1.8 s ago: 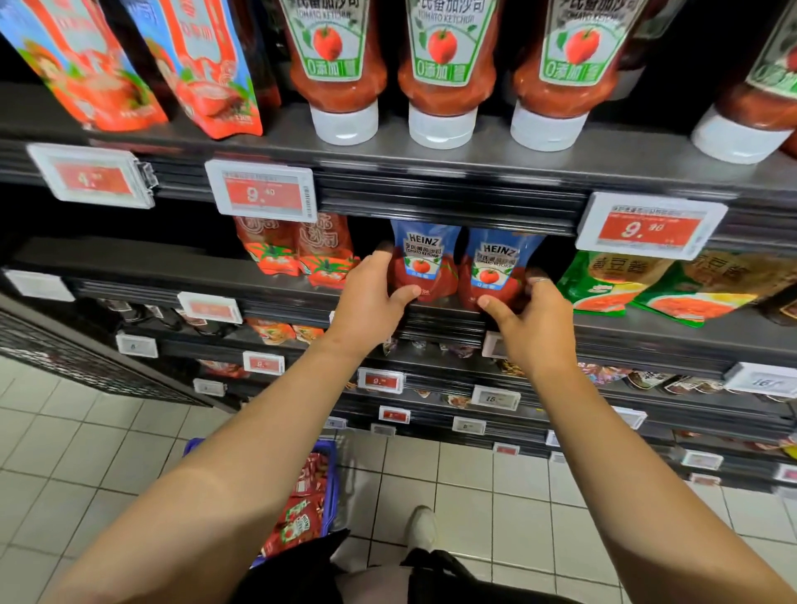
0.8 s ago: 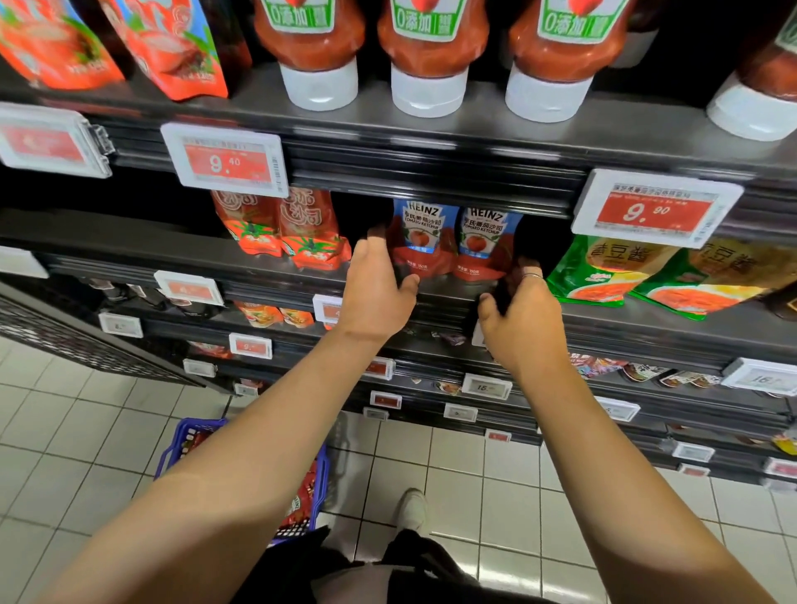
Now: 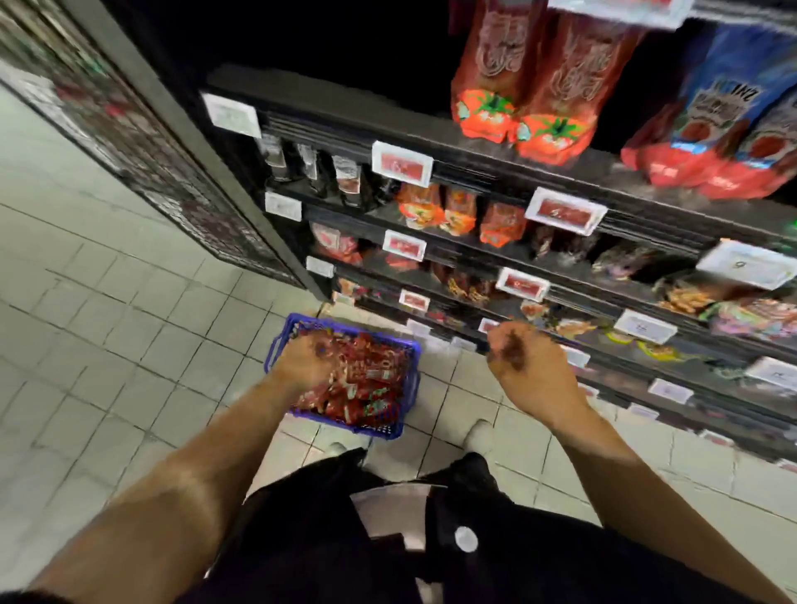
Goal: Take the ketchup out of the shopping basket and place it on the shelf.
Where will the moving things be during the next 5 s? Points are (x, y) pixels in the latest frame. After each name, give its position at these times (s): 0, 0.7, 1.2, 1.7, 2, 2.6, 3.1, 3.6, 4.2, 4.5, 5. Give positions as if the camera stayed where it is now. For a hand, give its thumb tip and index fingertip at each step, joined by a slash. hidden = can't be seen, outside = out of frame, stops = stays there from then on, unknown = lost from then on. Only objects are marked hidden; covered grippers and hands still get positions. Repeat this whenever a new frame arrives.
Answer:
red Heinz ketchup pouch: hidden (311, 343) (311, 343) (311, 343) (314, 335) (307, 338) (255, 259) (190, 93) outside outside outside
red Heinz ketchup pouch: hidden (373, 373) (373, 373) (373, 373) (365, 373) (362, 388) (322, 288) (317, 135) outside outside outside
left hand: (334, 362)/(336, 352) (246, 419)/(249, 415) (263, 364)/(265, 364) (282, 357)/(285, 333) (309, 354)/(311, 331) (287, 349)/(292, 346) (238, 279)/(261, 256) (175, 81)/outside outside outside outside
right hand: (492, 357)/(491, 349) (366, 396)/(366, 395) (339, 369)/(343, 369) (334, 355)/(341, 367) (350, 345)/(351, 356) (339, 373)/(338, 370) (253, 281)/(271, 276) (184, 104)/(216, 74) outside outside outside

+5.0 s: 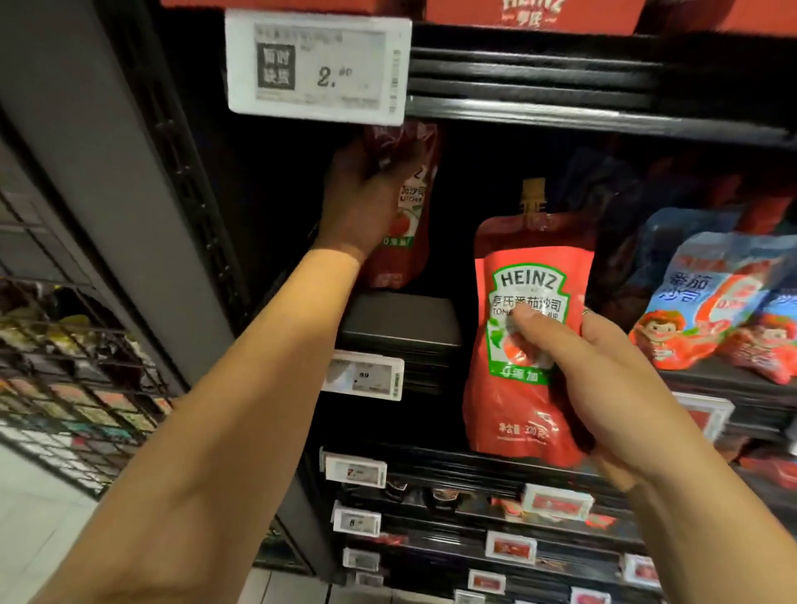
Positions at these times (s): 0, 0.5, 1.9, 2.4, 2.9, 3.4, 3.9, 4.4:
red Heinz ketchup pouch: (405, 208) (399, 197) (394, 139) (398, 135) (399, 132) (396, 123) stops
red Heinz ketchup pouch: (528, 334) (488, 200) (488, 155) (465, 140) (444, 135) (439, 125) (434, 124) (429, 126)
left hand: (423, 151)/(408, 136) (432, 224)/(382, 154) (409, 176)/(356, 128) (421, 191)/(373, 113) (412, 184)/(378, 124) (406, 185)/(398, 153) (418, 184)/(407, 159) (408, 191)/(395, 164)
right hand: (519, 315)/(498, 311) (474, 178)/(484, 178) (481, 171)/(513, 159) (462, 148)/(473, 148) (429, 174)/(458, 143) (429, 180)/(433, 146) (426, 187)/(423, 155) (434, 184)/(424, 167)

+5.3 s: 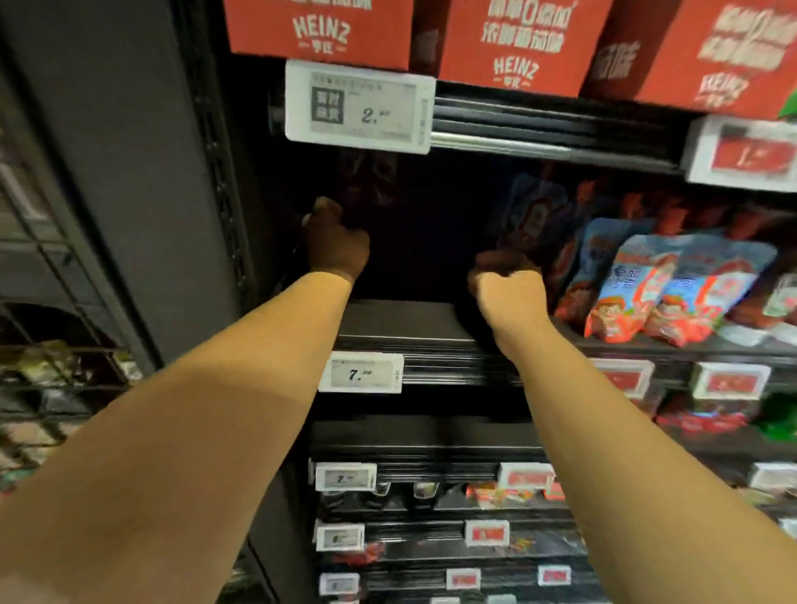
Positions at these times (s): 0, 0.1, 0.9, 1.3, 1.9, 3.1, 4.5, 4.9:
red Heinz ketchup pouch: hidden hidden outside outside outside (455, 579) (422, 222) (381, 186)
red Heinz ketchup pouch: hidden hidden outside outside outside outside (533, 315) (504, 293)
left hand: (354, 233)/(343, 219) (359, 244)/(349, 229) outside outside outside (497, 598)/(483, 569) (438, 226)/(435, 226) (395, 198)/(382, 184)
right hand: (472, 274)/(478, 260) (482, 295)/(487, 282) outside outside outside outside (520, 305)/(510, 300) (507, 254)/(498, 266)

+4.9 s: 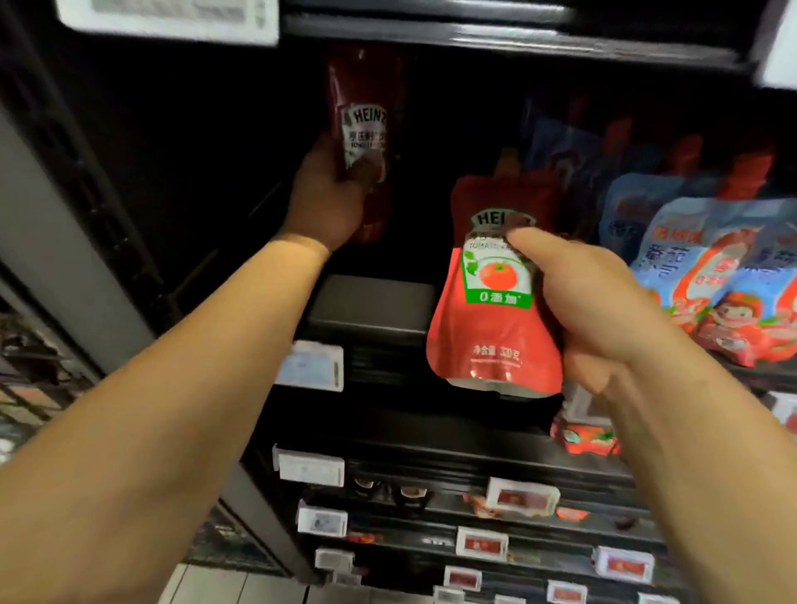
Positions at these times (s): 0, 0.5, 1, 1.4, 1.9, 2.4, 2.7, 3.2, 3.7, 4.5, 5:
red Heinz ketchup pouch: (365, 143) (357, 141) (348, 134) (378, 125) (424, 109) (428, 106) (441, 105) stops
red Heinz ketchup pouch: (498, 284) (433, 143) (467, 121) (476, 121) (479, 127) (473, 112) (482, 109) (486, 109) stops
left hand: (375, 157)/(364, 140) (370, 166)/(341, 144) (359, 181)/(332, 142) (386, 161)/(346, 129) (434, 135)/(402, 110) (418, 148)/(405, 121) (434, 166)/(427, 126) (429, 190)/(436, 151) (411, 167)/(408, 144) (400, 162)/(377, 143) (399, 161)/(380, 140)
right hand: (498, 232)/(489, 248) (426, 103)/(429, 107) (465, 104)/(496, 101) (484, 125)/(504, 126) (431, 127)/(505, 134) (438, 128)/(506, 119) (443, 141)/(507, 121) (458, 165)/(467, 157) (442, 167)/(467, 158) (423, 178)/(464, 155) (416, 177)/(443, 153)

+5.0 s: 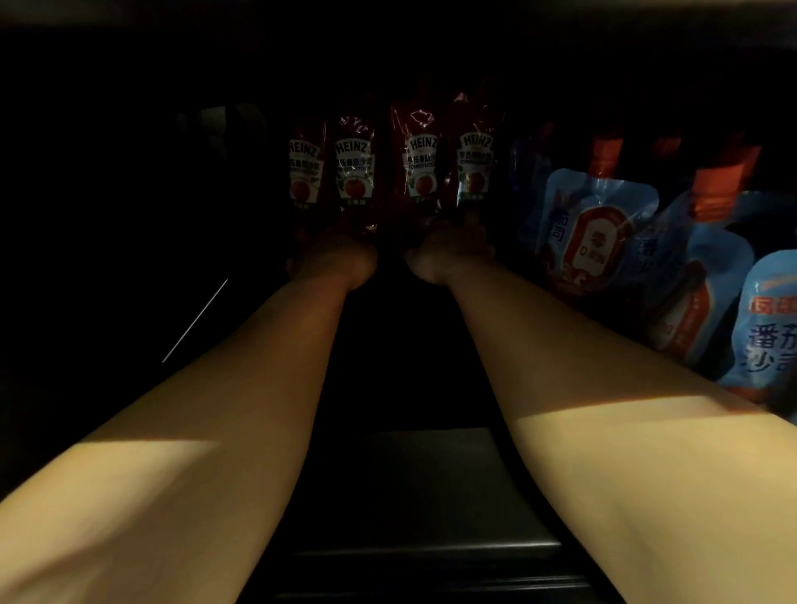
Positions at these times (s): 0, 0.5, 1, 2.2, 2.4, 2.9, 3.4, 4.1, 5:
left hand: (371, 231)/(345, 208) (314, 233)/(300, 226) (276, 290)/(268, 263) outside outside outside outside outside outside
right hand: (395, 247)/(422, 214) (407, 238)/(434, 213) (471, 274)/(477, 275) outside outside outside outside outside unknown

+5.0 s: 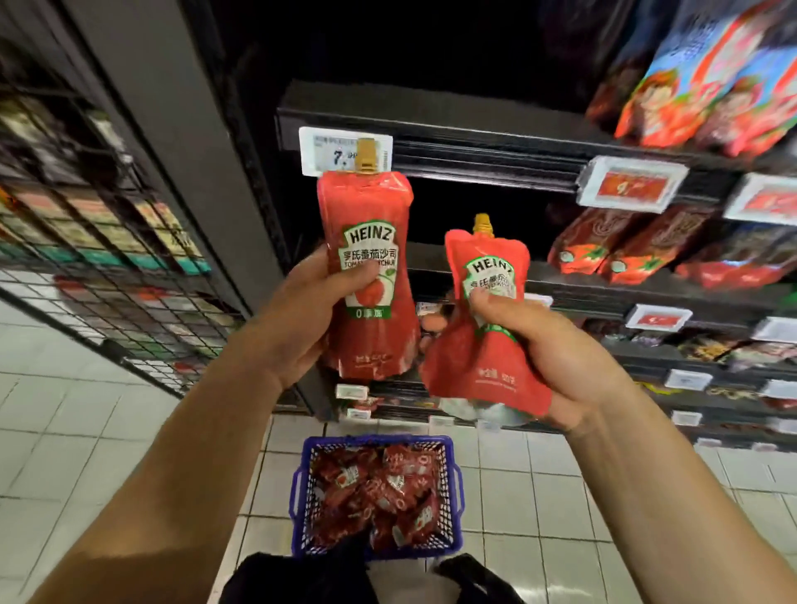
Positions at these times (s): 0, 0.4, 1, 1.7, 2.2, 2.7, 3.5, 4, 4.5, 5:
red Heinz ketchup pouch: (369, 274) (356, 177) outside outside outside outside outside outside outside outside
red Heinz ketchup pouch: (488, 318) (501, 212) (542, 41) outside outside outside outside outside outside outside
left hand: (378, 267)/(387, 249) (363, 162)/(375, 154) outside (397, 31)/outside (379, 16)/outside outside outside outside outside outside
right hand: (471, 304)/(441, 299) (476, 179)/(462, 184) outside/(507, 13) outside outside outside outside outside outside outside

